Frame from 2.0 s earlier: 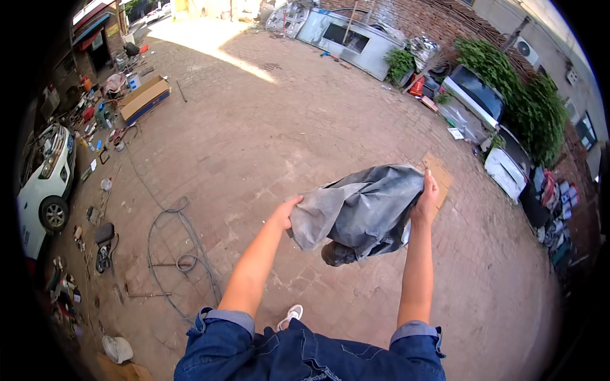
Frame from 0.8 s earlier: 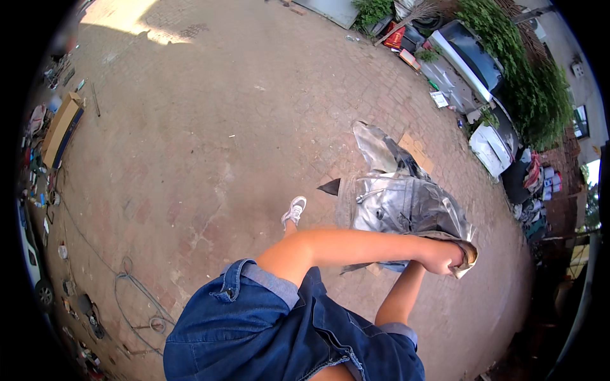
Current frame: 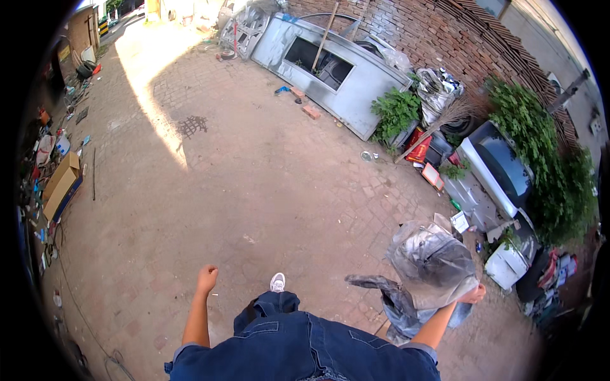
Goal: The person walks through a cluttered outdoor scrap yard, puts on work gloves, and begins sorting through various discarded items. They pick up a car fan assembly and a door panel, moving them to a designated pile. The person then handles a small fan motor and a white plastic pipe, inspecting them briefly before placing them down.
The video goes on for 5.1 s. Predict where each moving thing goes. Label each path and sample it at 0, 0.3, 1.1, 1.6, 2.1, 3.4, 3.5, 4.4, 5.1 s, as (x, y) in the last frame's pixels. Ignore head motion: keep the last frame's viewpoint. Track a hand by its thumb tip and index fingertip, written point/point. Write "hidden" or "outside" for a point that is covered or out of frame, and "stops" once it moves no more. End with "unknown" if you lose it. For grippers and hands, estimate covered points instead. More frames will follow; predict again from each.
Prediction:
crumpled grey sheet: (427, 274) (432, 224) (424, 93) (427, 52) (414, 62) hidden hidden (403, 54) (403, 54)
blue rubber work glove: (282, 90) (282, 90) (282, 90) (282, 90) (282, 90) (293, 82) (293, 80) (300, 16) (305, 21)
left hand: (217, 269)/(219, 268) (302, 178)/(304, 179) (305, 110)/(305, 112) (315, 85)/(314, 87) (309, 83)/(309, 86) (294, 75)/(295, 76) (293, 76)/(295, 77) (275, 45)/(276, 47) (257, 49)/(258, 50)
right hand: (474, 277)/(479, 280) (474, 199)/(474, 201) (438, 68)/(442, 65) (428, 30)/(432, 27) (400, 59)/(405, 60) (296, 80)/(298, 79) (296, 78)/(298, 77) (303, 18)/(303, 17) (306, 24)/(309, 25)

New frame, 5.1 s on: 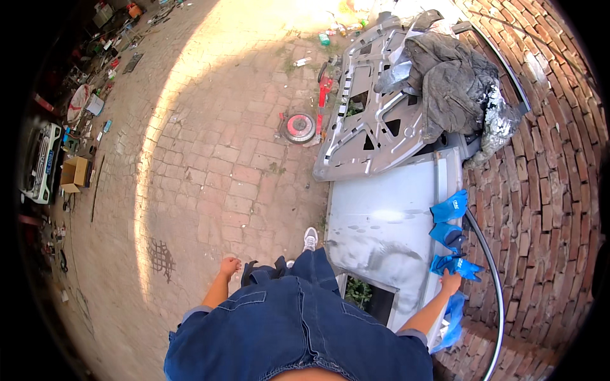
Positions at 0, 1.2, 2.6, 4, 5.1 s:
blue rubber work glove: (454, 267) (451, 257) (447, 244) hidden hidden
left hand: (238, 260)/(240, 262) (256, 228)/(257, 228) (259, 217)/(261, 218) (175, 160)/(178, 160) (141, 95)/(143, 96)
right hand: (447, 267)/(453, 271) (436, 263)/(461, 262) (451, 237)/(466, 241) (276, 99)/(276, 100) outside

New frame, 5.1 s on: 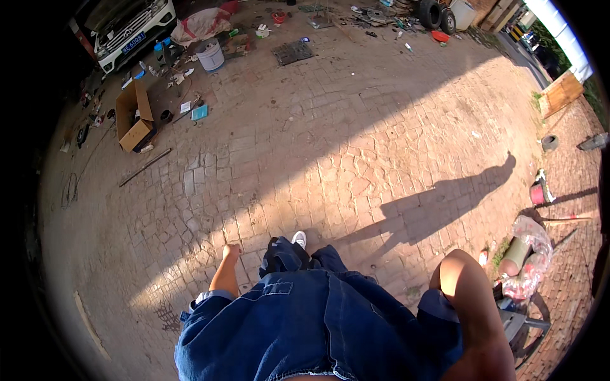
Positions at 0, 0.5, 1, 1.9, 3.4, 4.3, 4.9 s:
clear plastic bottle with white and red label: (399, 34) (399, 34) (399, 34) (399, 34) (399, 34) (404, 20) (451, 33)
clear plastic bottle with green band: (408, 47) (408, 47) (408, 47) (408, 47) (408, 47) (406, 25) (453, 38)
left hand: (239, 246)/(241, 252) (299, 124)/(299, 129) (284, 116)/(287, 115) (322, 42)/(324, 42) (391, 36)/(390, 37) (399, 22)/(401, 25) (412, 3)/(412, 7)
right hand: outside (468, 26)/(460, 34) outside outside (407, 51)/(406, 52) (399, 24)/(402, 27) (454, 35)/(453, 41)

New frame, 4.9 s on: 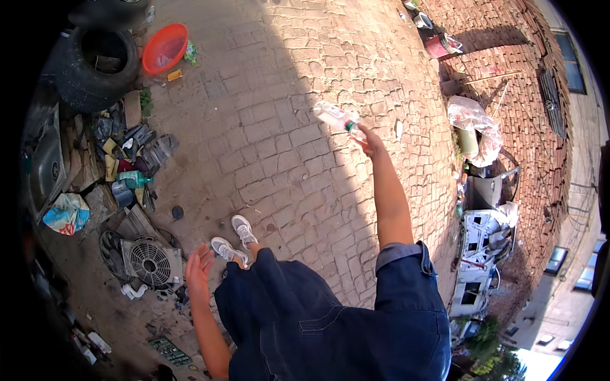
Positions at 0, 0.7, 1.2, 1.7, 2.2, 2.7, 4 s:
left hand: (195, 257)/(201, 246) (141, 294)/(164, 244) (229, 323)/(199, 314) (245, 376)/(240, 360) outside unknown
right hand: (360, 128)/(357, 132) (315, 136)/(284, 146) (206, 279)/(198, 298) outside outside outside unknown

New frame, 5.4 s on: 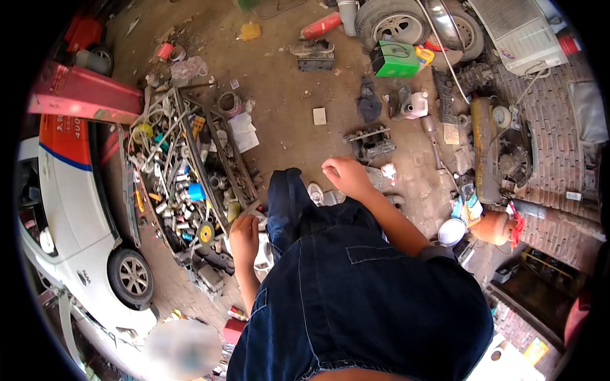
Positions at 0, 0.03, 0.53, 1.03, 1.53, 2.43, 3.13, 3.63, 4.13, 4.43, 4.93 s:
left hand: (259, 223)/(258, 223) (252, 213)/(251, 214) (213, 61)/(216, 56) outside outside outside outside outside outside outside outside
right hand: (329, 174)/(331, 172) (324, 165)/(326, 163) (282, 60)/(286, 61) outside/(304, 2) outside outside outside outside outside outside outside

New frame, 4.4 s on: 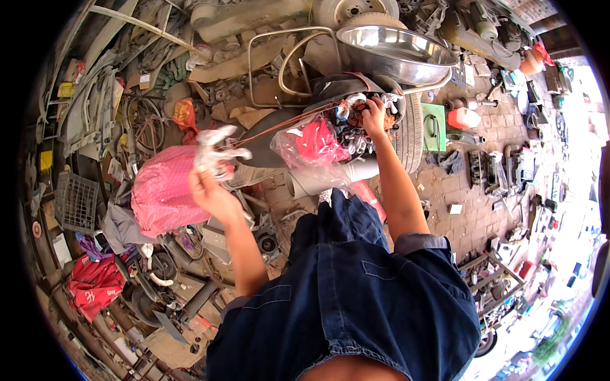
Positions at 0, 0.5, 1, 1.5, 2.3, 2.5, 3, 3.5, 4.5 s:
whitish work glove: (219, 152) (300, 149) (347, 100) hidden hidden hidden hidden hidden hidden
grey and orange work glove: hidden hidden (389, 102) (391, 104) (399, 154) (397, 158) (393, 150) (384, 163) (424, 235)
left hand: (203, 166)/(209, 164) (281, 143)/(280, 118) (349, 117)/(350, 110) (359, 132)/(367, 109) (364, 128)/(362, 115) (364, 127)/(362, 116) (365, 124)/(362, 125) (361, 122)/(357, 119) (366, 108)/(356, 114)
right hand: (364, 111)/(366, 99) (345, 107)/(346, 108) (355, 130)/(357, 124) (401, 102)/(395, 101) (408, 153)/(403, 149) (409, 159)/(404, 154) (400, 156)/(404, 158) (384, 171)/(378, 185) (436, 271)/(433, 281)

